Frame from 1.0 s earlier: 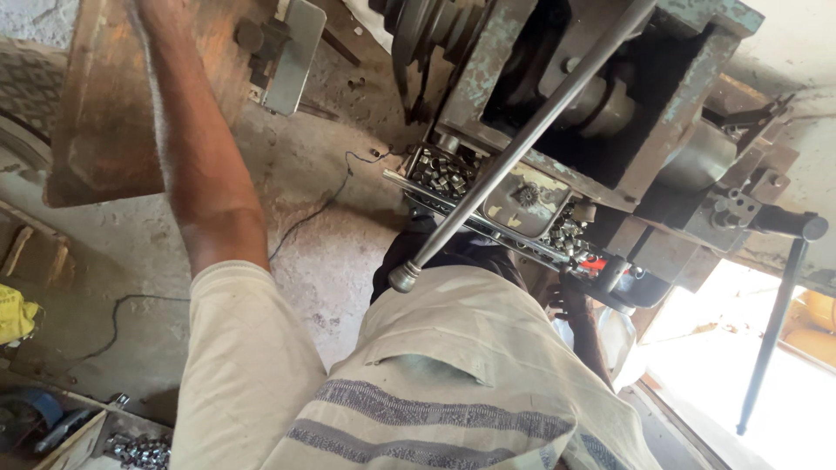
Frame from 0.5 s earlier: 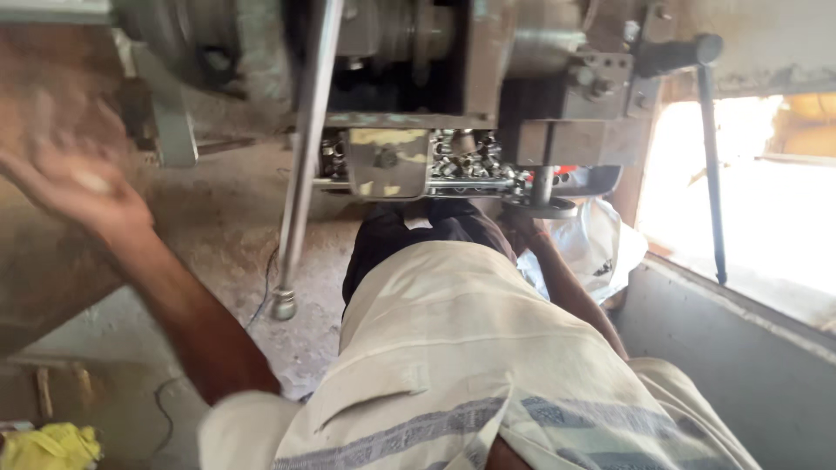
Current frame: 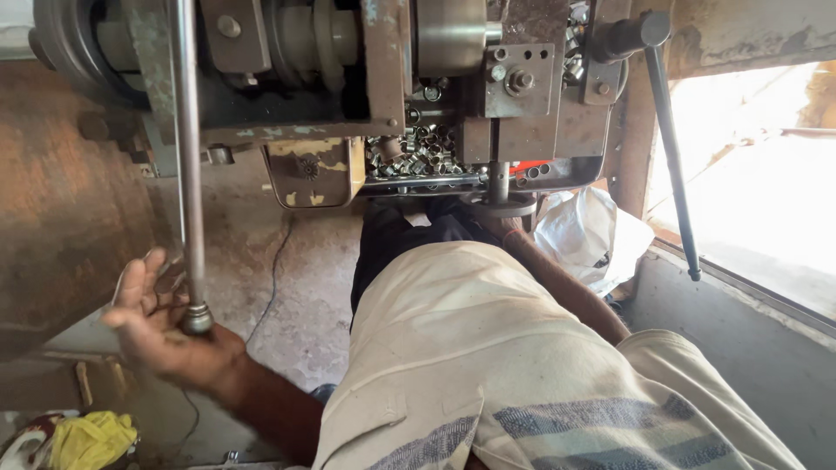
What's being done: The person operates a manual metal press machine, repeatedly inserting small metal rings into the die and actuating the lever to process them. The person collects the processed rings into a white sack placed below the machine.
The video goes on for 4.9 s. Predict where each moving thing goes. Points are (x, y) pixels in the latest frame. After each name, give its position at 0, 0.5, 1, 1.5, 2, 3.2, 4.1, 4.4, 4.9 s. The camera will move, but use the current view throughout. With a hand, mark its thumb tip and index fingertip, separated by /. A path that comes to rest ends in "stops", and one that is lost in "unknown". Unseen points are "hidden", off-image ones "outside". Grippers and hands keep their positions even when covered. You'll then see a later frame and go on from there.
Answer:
long steel lever with knob: (188, 144) (192, 92) (239, 54) (217, 50) (208, 53) (199, 51) (201, 57) (200, 56) (210, 52)
round metal handwheel: (499, 208) (494, 213) (521, 202) (528, 202) (529, 223) (522, 230) (519, 236) (514, 238) (504, 237)
left hand: (116, 318)/(143, 266) (41, 278)/(95, 260) (79, 296)/(112, 278) (44, 310)/(96, 300) outside/(46, 281) outside/(25, 279) outside/(17, 283) outside/(19, 279) outside/(44, 278)
right hand: (460, 200)/(468, 210) (500, 231)/(497, 222) (476, 207)/(478, 211) (480, 204)/(478, 216) (479, 232)/(474, 243) (566, 238)/(525, 250) (538, 243)/(513, 265) (506, 247)/(504, 244) (499, 253)/(505, 243)

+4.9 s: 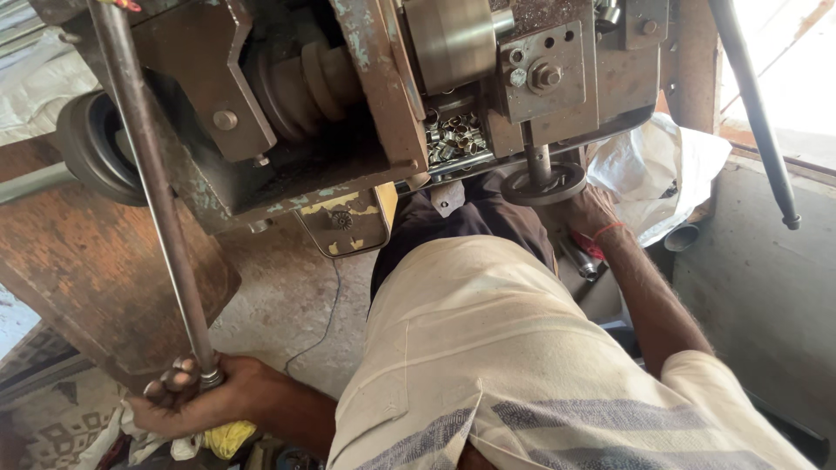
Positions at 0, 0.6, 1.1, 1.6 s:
left hand: (128, 407)/(157, 390) (103, 416)/(141, 393) stops
right hand: (543, 199)/(547, 185) (539, 202)/(539, 190) (613, 167)/(578, 202) (521, 196)/(518, 210)

